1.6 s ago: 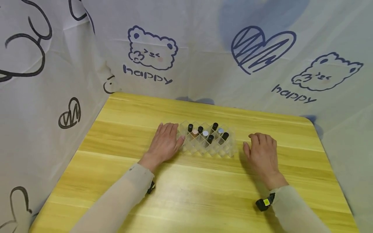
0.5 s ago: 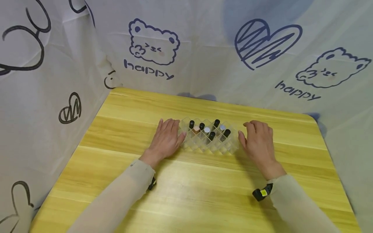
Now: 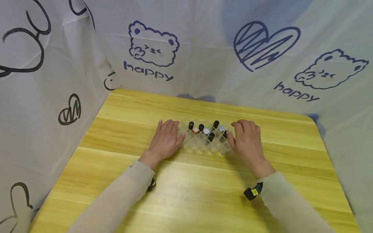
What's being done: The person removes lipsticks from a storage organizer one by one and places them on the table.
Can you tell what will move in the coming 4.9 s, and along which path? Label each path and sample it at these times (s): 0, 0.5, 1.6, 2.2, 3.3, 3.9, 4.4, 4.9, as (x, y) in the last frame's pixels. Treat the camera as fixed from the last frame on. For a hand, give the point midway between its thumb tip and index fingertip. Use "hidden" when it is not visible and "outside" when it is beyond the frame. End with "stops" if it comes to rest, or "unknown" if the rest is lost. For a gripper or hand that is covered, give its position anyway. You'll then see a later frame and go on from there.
black lipstick: (224, 135) (224, 135) (224, 135) (225, 135) (226, 135) (228, 133) (241, 125) (256, 123)
right hand: (227, 127) (225, 127) (226, 132) (225, 131) (225, 132) (228, 129) (243, 123) (257, 121)

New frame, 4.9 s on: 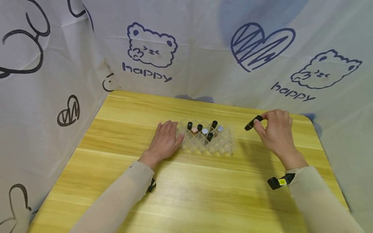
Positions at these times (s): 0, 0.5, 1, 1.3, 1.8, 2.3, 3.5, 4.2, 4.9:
black lipstick: (254, 123) (257, 125) (259, 129) (255, 133) stops
right hand: (255, 120) (258, 122) (259, 126) (254, 130) (250, 133) (250, 133) (249, 132) (246, 127) (238, 126)

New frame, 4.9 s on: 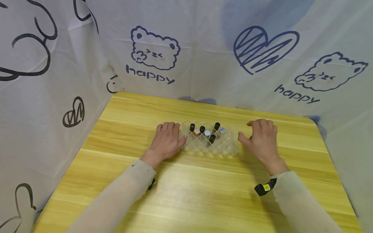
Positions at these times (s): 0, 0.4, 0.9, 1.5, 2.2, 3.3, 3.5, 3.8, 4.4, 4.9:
right hand: (240, 128) (239, 130) (237, 131) (232, 130) (221, 130) stops

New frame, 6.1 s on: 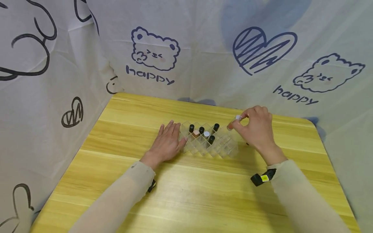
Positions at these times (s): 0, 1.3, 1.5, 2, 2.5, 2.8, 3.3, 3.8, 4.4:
silver-topped metallic lipstick: (235, 122) (263, 140) stops
right hand: (235, 122) (262, 139) (260, 138) (258, 138) (258, 138) (258, 137) (258, 137) (258, 129) (239, 122)

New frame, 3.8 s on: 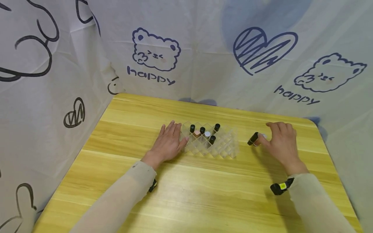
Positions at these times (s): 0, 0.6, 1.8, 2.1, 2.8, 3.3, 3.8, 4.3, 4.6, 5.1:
black lipstick: (216, 129) (216, 129) (216, 129) (216, 129) (216, 128) (218, 126) (220, 124) (231, 117) (248, 117) (278, 121)
right hand: (259, 129) (239, 123) (215, 125) (215, 127) (215, 127) (217, 125) (221, 121) (232, 115) (249, 116) (279, 120)

